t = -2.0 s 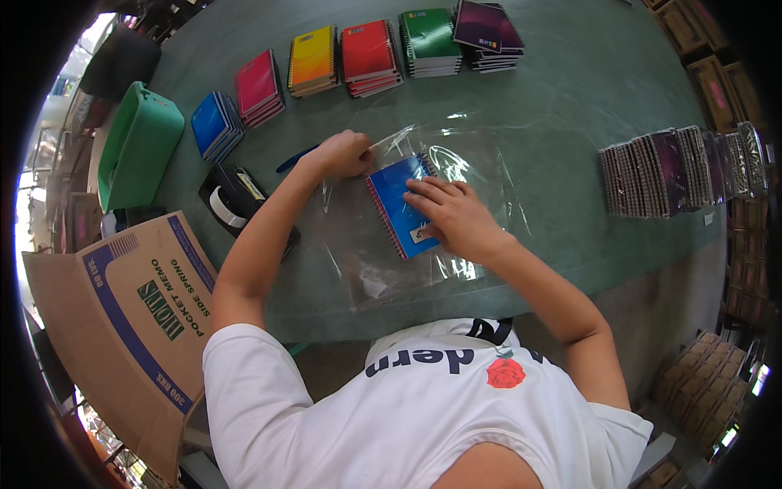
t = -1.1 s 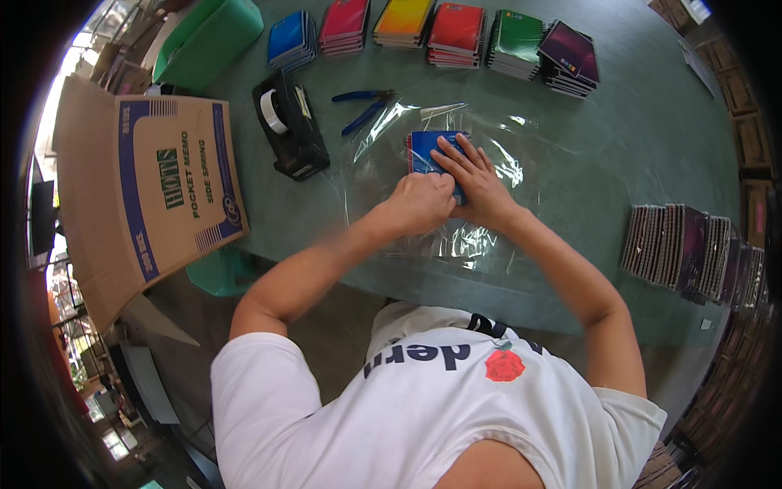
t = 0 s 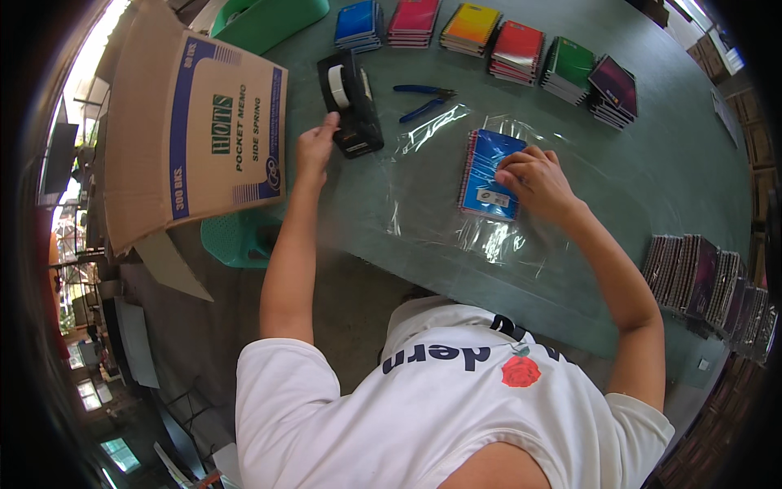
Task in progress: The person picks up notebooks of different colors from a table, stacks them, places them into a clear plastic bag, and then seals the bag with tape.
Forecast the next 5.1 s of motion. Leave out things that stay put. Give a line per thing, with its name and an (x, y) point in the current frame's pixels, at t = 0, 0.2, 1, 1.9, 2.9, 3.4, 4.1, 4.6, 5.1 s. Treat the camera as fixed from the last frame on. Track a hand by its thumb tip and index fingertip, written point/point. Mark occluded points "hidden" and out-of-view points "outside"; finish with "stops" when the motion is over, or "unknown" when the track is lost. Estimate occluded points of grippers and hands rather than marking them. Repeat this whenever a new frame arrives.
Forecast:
bundle of spiral notebooks with blue cover: (494, 175) (497, 176) (491, 176) (514, 174) (512, 176) (498, 183) (500, 180) (509, 181) (528, 187)
clear plastic wrap: (494, 175) (497, 176) (491, 176) (513, 177) (512, 176) (495, 187) (497, 185) (508, 184) (526, 193)
left hand: (336, 115)/(332, 126) (346, 129)/(348, 139) (493, 174)/(466, 152) (465, 197)/(462, 162) (494, 192)/(511, 171) (335, 113)/(333, 123) (464, 173)/(466, 195) (526, 246)/(505, 252) (522, 197)/(514, 151)
right hand: (501, 185)/(501, 176) (503, 191)/(503, 172) (508, 186)/(535, 156) (535, 221)/(551, 199) (527, 198)/(521, 181) (511, 210)/(508, 201) (510, 196)/(504, 160) (508, 174)/(506, 118) (526, 208)/(547, 159)

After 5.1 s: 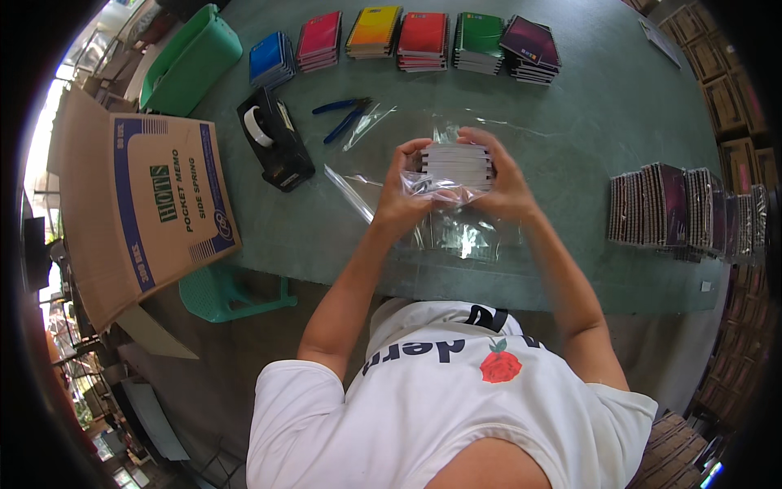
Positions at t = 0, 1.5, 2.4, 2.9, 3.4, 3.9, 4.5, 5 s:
bundle of spiral notebooks with blue cover: (456, 171) (444, 173) (446, 173) (438, 180) (437, 185) (441, 175) (447, 176) (444, 181)
left hand: (449, 184)/(431, 140) (381, 128)/(411, 128) (422, 201)/(438, 176) (430, 170)/(442, 165) (440, 173)/(449, 169) (438, 200)/(448, 187) (435, 176)/(441, 141) (438, 208)/(441, 196)
right hand: (458, 193)/(465, 138) (496, 140)/(467, 133) (476, 209)/(484, 185) (465, 204)/(448, 183) (460, 210)/(445, 189) (463, 212)/(448, 191) (456, 178)/(459, 156) (456, 187)/(431, 161)

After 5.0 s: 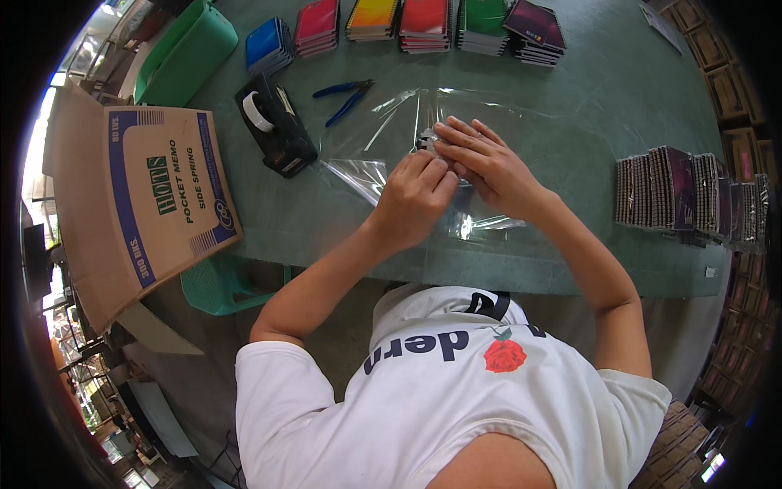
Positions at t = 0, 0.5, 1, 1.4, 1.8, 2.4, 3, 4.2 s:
bundle of spiral notebooks with blue cover: (455, 161) (446, 168) (449, 168) (448, 165) (438, 147) (669, 164) (648, 193) (660, 197)
clear plastic wrap: (455, 164) (444, 171) (448, 173) (448, 167) (438, 147) (669, 164) (648, 193) (660, 197)
blue spiral notebook: (263, 42) (263, 42) (263, 42) (263, 42) (263, 42) (263, 42) (275, 45) (454, 65)
pink spiral notebook: (316, 21) (316, 21) (316, 21) (316, 21) (316, 21) (316, 21) (316, 21) (428, 69)
left hand: (449, 189)/(452, 176) (261, 129)/(266, 142) (289, 161)/(295, 169) (447, 172)/(443, 187) (464, 180)/(455, 124) (664, 231)/(698, 202) (278, 28)/(268, 33) (395, 45)/(422, 36)
right hand: (467, 167)/(441, 141) (464, 176)/(434, 151) (466, 171)/(440, 138) (456, 190)/(435, 143) (479, 129)/(470, 140) (710, 246)/(715, 236) (670, 146)/(672, 136) (455, 52)/(436, 61)

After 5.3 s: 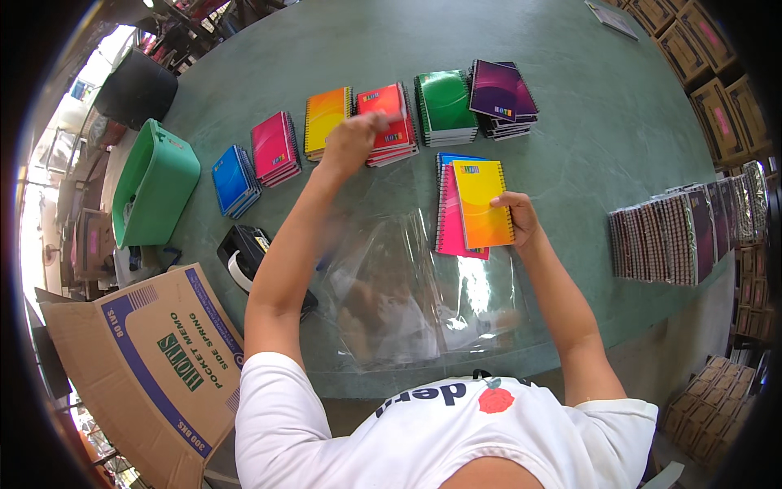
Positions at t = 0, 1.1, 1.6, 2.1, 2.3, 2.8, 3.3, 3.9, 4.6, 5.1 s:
blue spiral notebook: (455, 160) hidden hidden hidden hidden hidden hidden hidden (433, 315) hidden
pink spiral notebook: (453, 220) (482, 226) (487, 229) (459, 231) (459, 234) (471, 262) (500, 261) hidden hidden hidden
red spiral notebook: (385, 116) (514, 246) (519, 252) (497, 255) (499, 257) (491, 277) (520, 274) (520, 279) hidden hidden
green spiral notebook: (445, 101) (530, 207) (533, 241) (509, 245) (509, 246) hidden hidden hidden hidden hidden
purple spiral notebook: (495, 89) (495, 89) (527, 200) (497, 199) (494, 199) (505, 191) (550, 185) hidden hidden hidden
green spiral notebook: hidden (453, 102) (453, 102) (459, 94) (439, 102) (520, 247) (558, 210) hidden hidden hidden
green spiral notebook: hidden hidden hidden hidden hidden (447, 100) (543, 241) (551, 269) hidden hidden
purple spiral notebook: hidden hidden (506, 91) (506, 91) (506, 91) (506, 91) (506, 91) (554, 206) (431, 264) (423, 281)
left hand: (379, 129)/(382, 115) (505, 163)/(520, 151) (496, 186)/(504, 172) (454, 109)/(470, 97) (436, 125)/(449, 116) (472, 154)/(489, 144) (515, 183)/(541, 195) (548, 229)/(555, 219) (440, 321)/(397, 263) (433, 349)/(390, 275)
right hand: (497, 202)/(474, 193) (538, 202)/(518, 197) (538, 203)/(521, 198) (512, 201)/(496, 198) (511, 203)/(494, 199) (532, 220)/(506, 216) (561, 213)/(532, 211) (569, 228)/(543, 218) (434, 330)/(452, 246) (432, 352)/(441, 266)

